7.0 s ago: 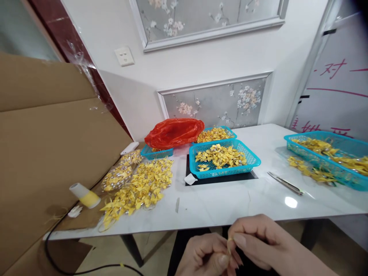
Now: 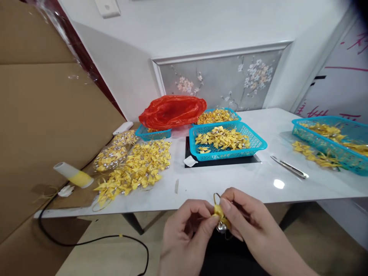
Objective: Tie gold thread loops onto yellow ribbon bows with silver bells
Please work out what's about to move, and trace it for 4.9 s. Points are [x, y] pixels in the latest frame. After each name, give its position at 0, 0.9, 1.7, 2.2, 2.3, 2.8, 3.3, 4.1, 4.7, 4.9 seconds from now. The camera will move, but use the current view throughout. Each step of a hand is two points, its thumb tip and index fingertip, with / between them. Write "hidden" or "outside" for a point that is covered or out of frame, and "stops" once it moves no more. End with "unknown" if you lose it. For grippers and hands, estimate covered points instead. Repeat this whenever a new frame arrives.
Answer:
yellow ribbon bow with silver bell: [221, 219] [223, 216] [229, 218] [228, 209] [227, 210] [233, 221] [233, 215] [236, 216] [225, 208] [224, 209]
thin gold thread: [227, 238] hidden hidden hidden hidden hidden hidden hidden [239, 237] [239, 237]
left hand: [217, 214]/[213, 222] [219, 209]/[211, 220] [225, 212]/[221, 230] [239, 224]/[233, 231] [236, 221]/[230, 237] [228, 209]/[223, 215] [229, 207]/[232, 225] [235, 209]/[229, 229] [221, 205]/[217, 204] [224, 215]/[221, 206]
right hand: [219, 201]/[225, 222] [222, 202]/[223, 221] [226, 205]/[226, 224] [229, 195]/[228, 214] [228, 197]/[228, 217] [227, 203]/[231, 223] [231, 198]/[230, 219] [230, 197]/[233, 219] [228, 205]/[228, 222] [227, 203]/[226, 222]

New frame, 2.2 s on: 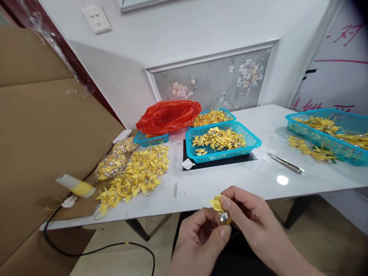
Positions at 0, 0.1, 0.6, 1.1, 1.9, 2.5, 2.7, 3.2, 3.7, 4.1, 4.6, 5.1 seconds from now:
yellow ribbon bow with silver bell: [220, 211] [219, 212] [226, 222] [225, 216] [227, 217] [218, 210] [217, 211] [220, 225] [218, 228] [215, 226] [219, 232] [221, 224]
thin gold thread: hidden hidden hidden hidden hidden [231, 237] [231, 237] [230, 245] [228, 244] [230, 245] hidden hidden
left hand: [230, 225]/[227, 232] [228, 222]/[223, 238] [219, 211]/[216, 217] [221, 208]/[225, 226] [225, 211]/[221, 230] [213, 207]/[211, 206] [216, 217]/[214, 208] [226, 232]/[218, 224] [207, 225]/[210, 217] [208, 226]/[207, 215] [217, 221]/[212, 232] [218, 219]/[213, 234]
right hand: [220, 197]/[221, 216] [219, 199]/[222, 218] [220, 205]/[226, 224] [221, 200]/[223, 220] [221, 199]/[227, 220] [219, 207]/[222, 223] [218, 205]/[220, 223] [223, 210]/[231, 230] [220, 213]/[230, 235] [225, 220]/[226, 237] [220, 215]/[223, 233] [222, 210]/[222, 228]

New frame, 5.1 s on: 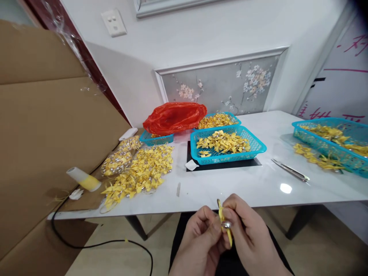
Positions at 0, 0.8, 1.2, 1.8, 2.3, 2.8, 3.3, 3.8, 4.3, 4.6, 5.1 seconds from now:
yellow ribbon bow with silver bell: [225, 223] [223, 218] [228, 227] [223, 229] [222, 226] [223, 226] [220, 229] [220, 226] [219, 233] [222, 231] [219, 222]
left hand: [223, 218]/[217, 232] [225, 216]/[220, 222] [225, 210]/[225, 227] [222, 211]/[219, 225] [220, 205]/[215, 222] [214, 201]/[214, 219] [221, 208]/[216, 224] [221, 207]/[217, 224] [209, 204]/[215, 218] [212, 208]/[217, 214] [220, 209]/[216, 210]
right hand: [226, 210]/[225, 228] [225, 211]/[230, 229] [232, 212]/[230, 229] [223, 211]/[228, 231] [223, 210]/[227, 228] [225, 210]/[228, 229] [222, 212]/[224, 230] [226, 213]/[226, 231] [224, 217]/[227, 234] [225, 214]/[230, 230] [221, 207]/[223, 215]

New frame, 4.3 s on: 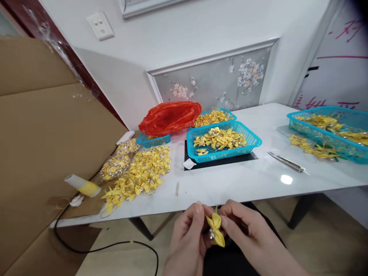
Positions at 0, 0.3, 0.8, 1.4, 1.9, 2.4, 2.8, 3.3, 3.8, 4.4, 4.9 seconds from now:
yellow ribbon bow with silver bell: [215, 230] [218, 228] [215, 220] [205, 206] [204, 207] [209, 211] [216, 212] [222, 211] [225, 212] [215, 211] [197, 201]
thin gold thread: [228, 236] [228, 235] [228, 234] [225, 237] [225, 233] hidden hidden hidden hidden [243, 225] hidden
left hand: [204, 202]/[211, 215] [207, 207]/[212, 211] [215, 206]/[212, 207] [190, 198]/[194, 195] [191, 202]/[196, 203] [205, 209]/[206, 215] [214, 210]/[205, 205] [215, 213]/[195, 184] [220, 212]/[227, 211] [210, 215]/[209, 204] [202, 208]/[189, 203]
right hand: [220, 214]/[224, 231] [221, 211]/[227, 226] [217, 205]/[220, 212] [211, 203]/[208, 213] [214, 202]/[213, 215] [222, 218]/[220, 222] [224, 209]/[223, 220] [234, 217]/[234, 219] [234, 222]/[227, 218] [251, 212]/[239, 203] [225, 202]/[212, 209]

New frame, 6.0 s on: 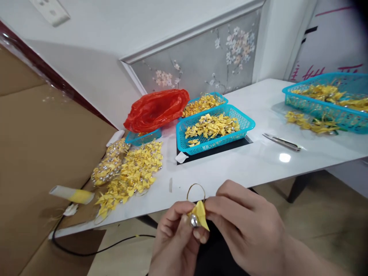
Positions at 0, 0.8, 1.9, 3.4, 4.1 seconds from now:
yellow ribbon bow with silver bell: [198, 216] [209, 213] [209, 211] [205, 215] [206, 218]
left hand: [193, 216]/[192, 208] [200, 216]/[201, 211] [200, 218]/[199, 217] [200, 219]/[198, 226] [199, 219]/[196, 222]
right hand: [216, 205]/[207, 223] [213, 218]/[205, 225] [214, 215]/[204, 211] [218, 221]/[204, 222] [218, 219]/[205, 222]

